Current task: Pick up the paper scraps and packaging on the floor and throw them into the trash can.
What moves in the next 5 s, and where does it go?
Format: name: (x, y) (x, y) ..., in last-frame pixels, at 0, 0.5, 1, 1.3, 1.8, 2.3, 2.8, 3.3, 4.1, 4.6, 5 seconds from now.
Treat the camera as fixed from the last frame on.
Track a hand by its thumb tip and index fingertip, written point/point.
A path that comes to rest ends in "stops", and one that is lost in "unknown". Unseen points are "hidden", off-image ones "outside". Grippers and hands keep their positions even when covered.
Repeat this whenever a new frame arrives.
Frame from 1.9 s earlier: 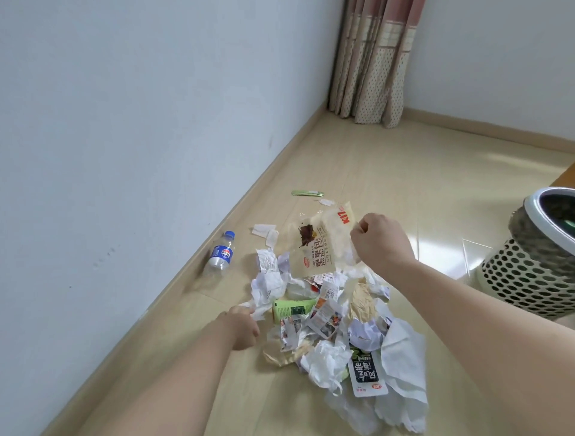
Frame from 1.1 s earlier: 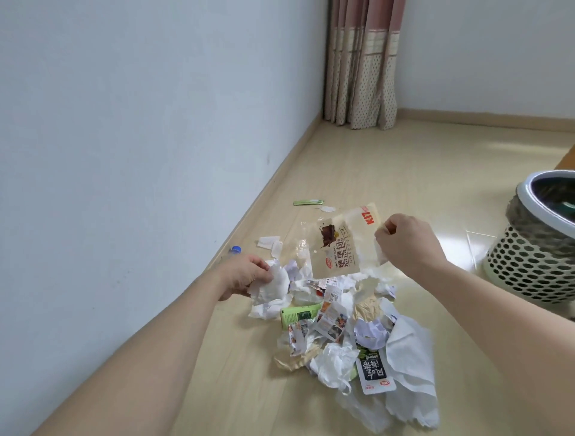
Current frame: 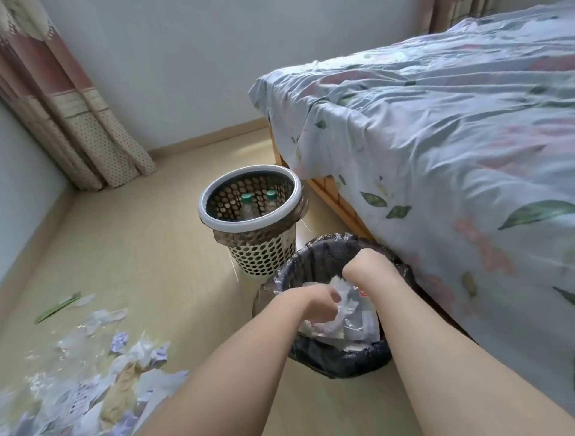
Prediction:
clear bread wrapper: (358, 319) (336, 314) stops
small crumpled white tissue: (340, 301) (325, 318) stops
small printed snack wrapper: outside outside outside outside outside outside outside outside (339, 285) hidden hidden
white paper scrap: outside outside outside outside outside outside outside outside (311, 265) hidden hidden
left hand: (324, 308)/(337, 301) (316, 289)/(325, 290) (75, 322)/(92, 313) outside outside outside outside outside (308, 250)/(312, 252) (232, 259)/(239, 259) outside
right hand: (353, 277)/(353, 277) (355, 279)/(354, 280) (137, 317)/(142, 297) outside outside outside outside outside (346, 267)/(352, 264) (273, 261)/(272, 260) (51, 360)/(59, 342)

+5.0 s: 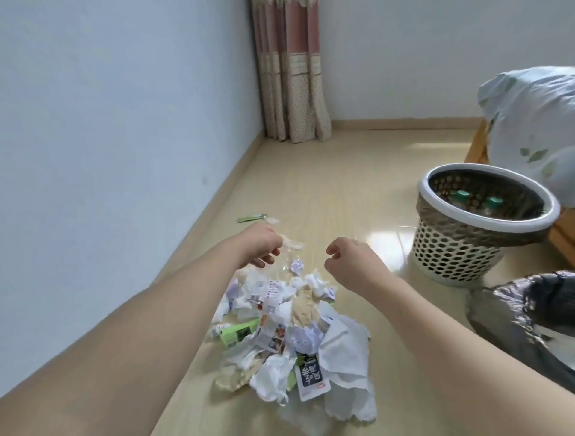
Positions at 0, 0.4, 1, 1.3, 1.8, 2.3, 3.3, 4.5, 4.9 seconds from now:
folded lavender paper scrap: (220, 310) (220, 310) (212, 343) (206, 352) (194, 367) (194, 358) (512, 280) hidden hidden
tiny crumpled printed scrap: (218, 331) (218, 331) (212, 328) (191, 328) (180, 337) (206, 308) outside hidden hidden
large crumpled white tissue: (273, 377) (273, 377) (273, 377) (273, 377) (273, 377) (273, 377) (273, 377) (273, 377) (269, 389)
flat white tissue sheet: (344, 351) (344, 351) (344, 351) (344, 351) (344, 351) (344, 351) (344, 351) (344, 351) (345, 367)
left hand: (277, 243)/(281, 246) (163, 337)/(165, 339) (176, 348)/(182, 345) (175, 356)/(178, 354) (163, 361)/(168, 364) (170, 356)/(169, 367) (553, 268)/(556, 272) (199, 325)/(202, 332) (281, 369)/(262, 363)
right hand: (333, 258)/(328, 247) (219, 324)/(218, 314) (208, 327)/(216, 325) (209, 329)/(210, 328) (186, 329)/(184, 326) (210, 311)/(213, 313) outside (296, 314)/(300, 309) (314, 341)/(321, 343)

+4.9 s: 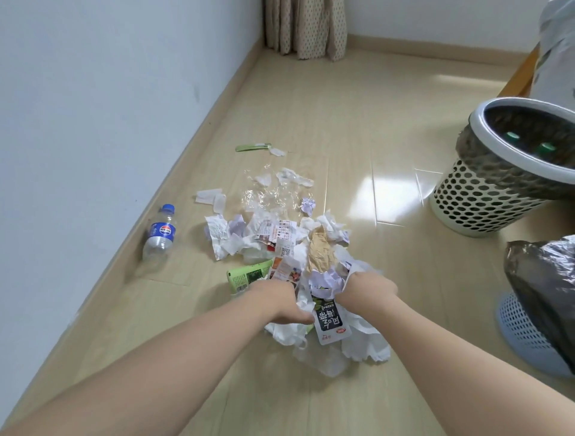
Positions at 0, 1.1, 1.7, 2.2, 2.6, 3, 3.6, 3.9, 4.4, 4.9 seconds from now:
large crumpled white tissue: (289, 330) (382, 209) outside outside outside hidden hidden hidden hidden hidden
flat white tissue sheet: (364, 310) (461, 220) outside outside stops
torn white tissue: hidden (291, 325) (291, 325) (291, 325) (291, 325) (291, 325) (286, 327) (287, 287) (295, 274) (486, 216)
lavender paper scrap: hidden (346, 284) (346, 284) (346, 284) (346, 284) (346, 284) (353, 287) (355, 284) (371, 279) (543, 241)
left hand: (311, 315)/(286, 306) (380, 184)/(388, 182) outside outside (417, 208)/(414, 208) (289, 299)/(295, 295) (287, 302)/(287, 306) (284, 277)/(283, 276) (288, 258)/(288, 258) (471, 207)/(486, 209)
right hand: (345, 288)/(350, 289) (561, 155)/(551, 174) outside outside (477, 242)/(464, 237) (382, 286)/(367, 277) (379, 290)/(377, 280) (373, 295)/(372, 278) (390, 284)/(391, 286) outside/(572, 253)

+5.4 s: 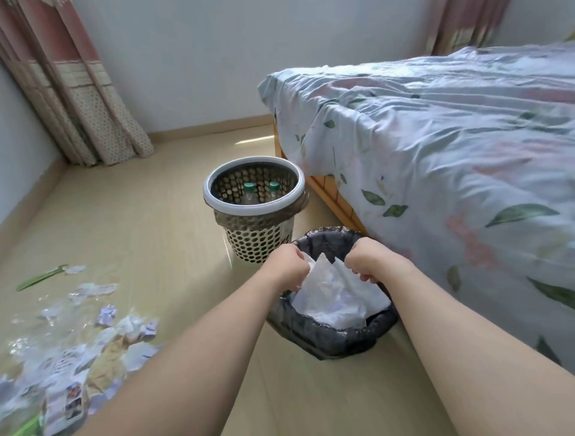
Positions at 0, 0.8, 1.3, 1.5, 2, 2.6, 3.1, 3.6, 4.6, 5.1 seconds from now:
crumpled lavender paper piece: (114, 403) (114, 403) (103, 402) (92, 403) (140, 292) (333, 291) hidden hidden hidden hidden
small lavender paper scrap: hidden hidden hidden hidden (110, 394) (110, 394) (110, 394) (103, 391) (105, 346) (151, 315)
twisted lavender paper scrap: hidden hidden hidden hidden outside outside outside outside outside (55, 333)
left hand: (300, 266)/(307, 267) (35, 401)/(53, 396) outside outside (41, 337)/(48, 343) (293, 271)/(294, 277) (99, 317)/(107, 320) outside outside (23, 360)/(17, 370)
right hand: (351, 259)/(350, 265) (124, 352)/(130, 350) (101, 408)/(100, 401) (95, 398)/(96, 408) (131, 293)/(140, 303) (348, 258)/(347, 261) (153, 293)/(156, 292) (82, 404)/(101, 382) (103, 341)/(104, 353) (152, 312)/(147, 323)

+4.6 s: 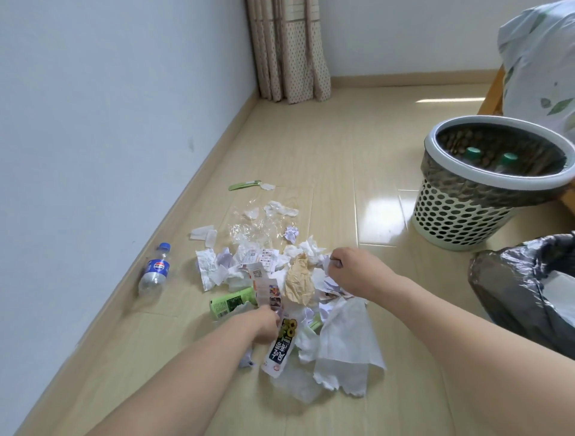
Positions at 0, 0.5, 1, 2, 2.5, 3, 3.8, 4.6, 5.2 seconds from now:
small lavender paper scrap: (329, 263) (371, 254) outside hidden hidden hidden hidden hidden hidden
twisted lavender paper scrap: (278, 322) (301, 237) (557, 261) hidden hidden hidden hidden hidden hidden
snack wrapper with food pictures: (269, 295) (269, 295) (269, 295) (269, 295) (262, 298) (264, 296) (264, 294) (386, 241) outside
white paper strip: (239, 321) (239, 321) (239, 321) (239, 321) (239, 321) (239, 321) (242, 324) (323, 224) outside
black and white seaweed snack packet: (281, 346) (256, 369) stops
left hand: (268, 328)/(276, 324) (286, 249)/(285, 254) (564, 255)/(557, 273) (217, 279)/(224, 269) (226, 305)/(220, 296) (224, 311)/(224, 302) (228, 311)/(236, 314) (308, 232)/(325, 226) outside
right hand: (339, 260)/(345, 271) (386, 253)/(382, 262) outside (268, 284)/(271, 272) (267, 278)/(263, 282) (266, 271)/(260, 273) (272, 281)/(268, 281) (402, 212)/(391, 214) outside

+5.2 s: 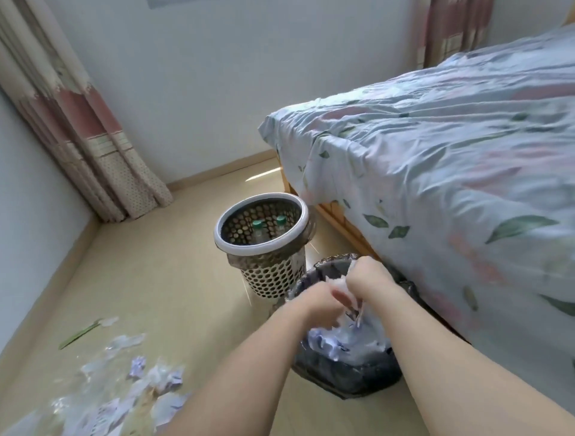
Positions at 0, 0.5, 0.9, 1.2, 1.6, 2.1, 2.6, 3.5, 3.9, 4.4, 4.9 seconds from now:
white paper strip: (340, 289) (362, 309) hidden hidden hidden hidden hidden hidden hidden hidden hidden
crumpled beige tissue: outside outside outside outside outside outside (131, 329) (273, 320) (322, 317) (322, 317) hidden
black and white seaweed snack packet: outside outside outside outside outside outside (210, 325) (359, 305) (353, 316) (353, 316) hidden
left hand: (334, 310)/(350, 308) (199, 324)/(216, 325) outside outside outside outside (122, 310)/(121, 314) (347, 321)/(342, 322) (303, 284)/(300, 290) (90, 399)/(98, 389) outside
right hand: (354, 276)/(355, 273) (252, 283)/(251, 278) outside outside outside outside (212, 290)/(212, 292) (366, 267)/(362, 270) (322, 260)/(317, 264) (152, 341)/(153, 325) outside

